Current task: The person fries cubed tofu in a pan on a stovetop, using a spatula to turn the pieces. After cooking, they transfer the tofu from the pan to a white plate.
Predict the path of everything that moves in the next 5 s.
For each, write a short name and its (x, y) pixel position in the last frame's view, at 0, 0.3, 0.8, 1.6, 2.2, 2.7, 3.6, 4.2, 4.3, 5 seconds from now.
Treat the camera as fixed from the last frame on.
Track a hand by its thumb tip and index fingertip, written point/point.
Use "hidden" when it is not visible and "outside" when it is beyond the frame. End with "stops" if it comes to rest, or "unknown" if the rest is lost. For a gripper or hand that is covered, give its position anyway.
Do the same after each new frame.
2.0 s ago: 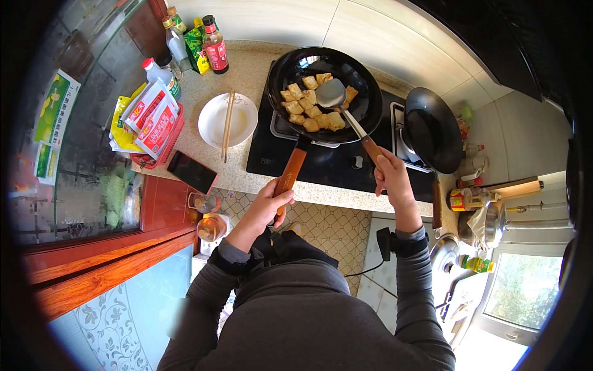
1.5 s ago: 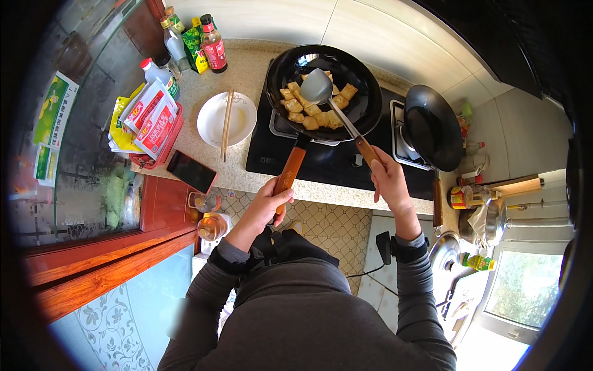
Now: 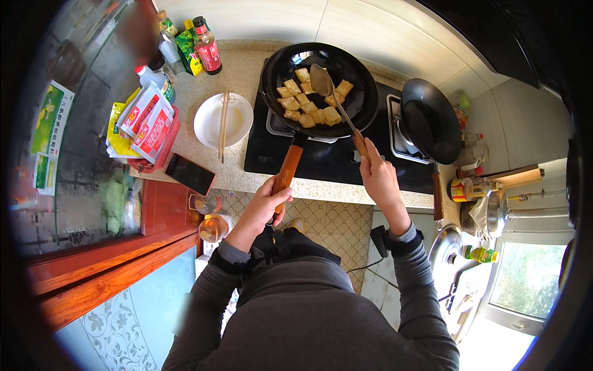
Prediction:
metal spatula with wooden handle: (342, 109) (345, 95) (336, 104) stops
left hand: (289, 188)/(289, 183) (289, 189)/(290, 182) (292, 190)/(291, 179) (287, 177)/(296, 185) (272, 164)/(285, 169) (304, 182)/(303, 182) stops
right hand: (365, 156)/(368, 137) (366, 143)/(369, 121) (356, 142)/(359, 125) (353, 157)/(356, 153) (356, 161)/(360, 158) (356, 160)/(358, 160) (353, 154)/(353, 157) (351, 160)/(355, 152) (351, 160)/(355, 153) (381, 132)/(375, 132)

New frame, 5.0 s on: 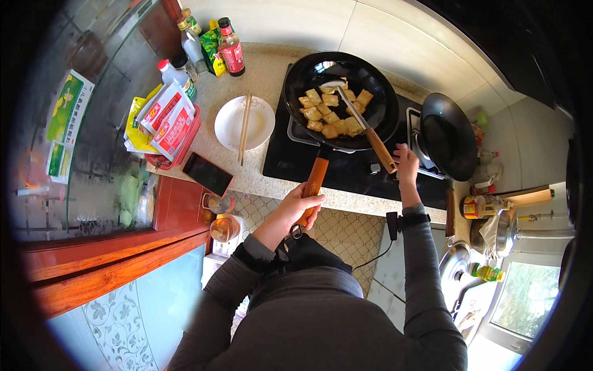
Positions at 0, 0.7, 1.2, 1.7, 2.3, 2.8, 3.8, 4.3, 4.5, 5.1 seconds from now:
metal spatula with wooden handle: (358, 116) (369, 103) (371, 108) (361, 113) (367, 127) (352, 125) (361, 157) (405, 133) (412, 132) (402, 146)
right hand: (400, 145)/(394, 145) (388, 150)/(394, 131) (387, 147)/(391, 135) (381, 153)/(384, 138) (387, 163)/(386, 150) (383, 172)/(383, 152) (394, 205)/(394, 183) (430, 179)/(430, 160) (443, 160)/(436, 149) (446, 156)/(434, 154)

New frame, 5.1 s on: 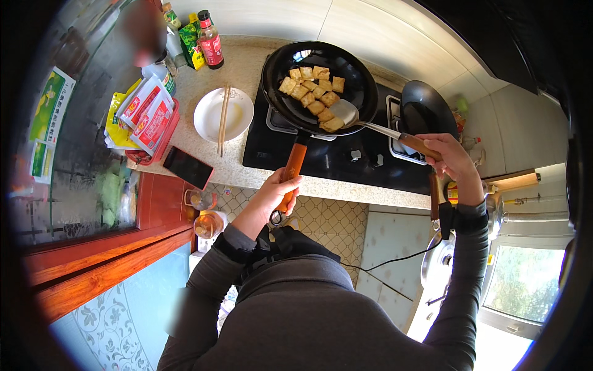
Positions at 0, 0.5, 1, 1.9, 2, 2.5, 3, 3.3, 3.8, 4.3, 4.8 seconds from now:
metal spatula with wooden handle: (382, 130) (375, 128) (353, 130) (337, 103) (337, 104) (340, 112) (353, 119) (347, 88) (327, 101) (340, 97) (347, 93)
right hand: (426, 139)/(414, 137) (421, 160)/(411, 147) (402, 174)/(395, 152) (364, 141)/(363, 126) (365, 141)/(364, 127) (377, 153)/(373, 137) (387, 158)/(385, 141) (371, 132)/(371, 110) (360, 139)/(356, 118) (367, 128)/(365, 115) (377, 119)/(373, 110)

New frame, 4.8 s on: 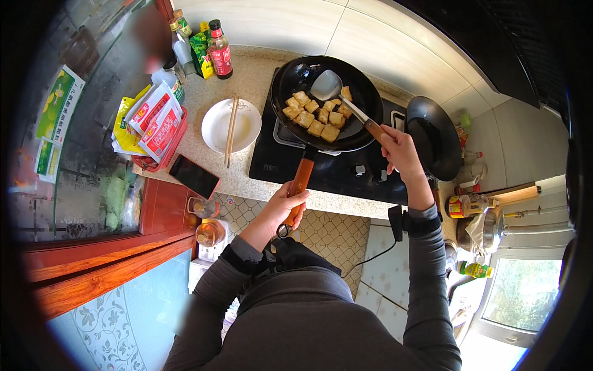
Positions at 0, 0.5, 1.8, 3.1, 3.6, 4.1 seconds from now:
metal spatula with wooden handle: (354, 109) (356, 125) (334, 120) (338, 114) (334, 120) (346, 112)
right hand: (382, 136)/(378, 127) (383, 152)/(378, 140) (361, 143)/(355, 136) (366, 160)/(362, 136) (368, 169)/(363, 145) (371, 158)/(368, 135)

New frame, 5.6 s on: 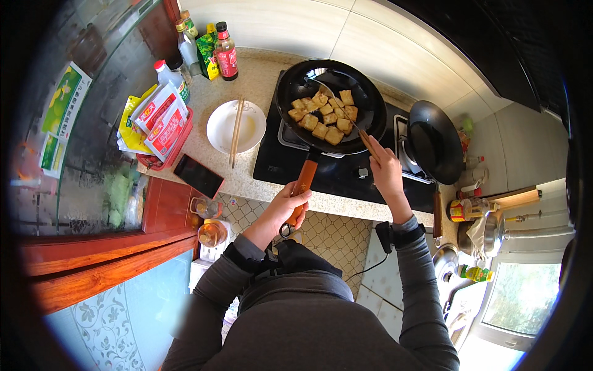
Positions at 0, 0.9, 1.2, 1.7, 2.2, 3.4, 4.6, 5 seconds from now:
metal spatula with wooden handle: (348, 115) (365, 120) (366, 129) (360, 139) (359, 125) (340, 141) (365, 123) (353, 122)
right hand: (375, 159)/(373, 136) (395, 169)/(393, 146) (393, 179)/(393, 156) (389, 170)/(386, 158) (384, 151)/(379, 144) (368, 173)/(365, 155) (384, 152)/(384, 142) (375, 149)/(371, 139)

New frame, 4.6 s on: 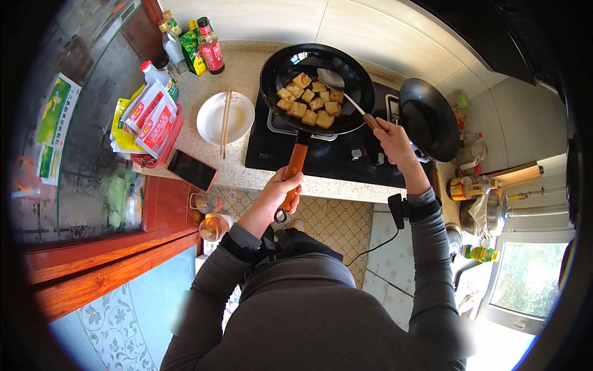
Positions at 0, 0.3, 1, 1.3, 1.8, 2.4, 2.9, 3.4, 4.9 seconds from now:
metal spatula with wooden handle: (353, 103) (340, 103) (332, 108) (333, 108) (329, 116) (331, 124) (341, 121) (353, 112) (350, 126)
batch of fried tofu cubes: (310, 101) (308, 101) (309, 102) (309, 102) (309, 101) (313, 98) (314, 99) (315, 98) (317, 90)
right hand: (375, 131)/(374, 121) (366, 128)/(361, 119) (354, 139)/(353, 121) (360, 137)/(358, 120) (355, 148)/(353, 130) (361, 156)/(358, 136) (373, 155)/(370, 134) (380, 150)/(378, 129) (378, 165)/(377, 142)

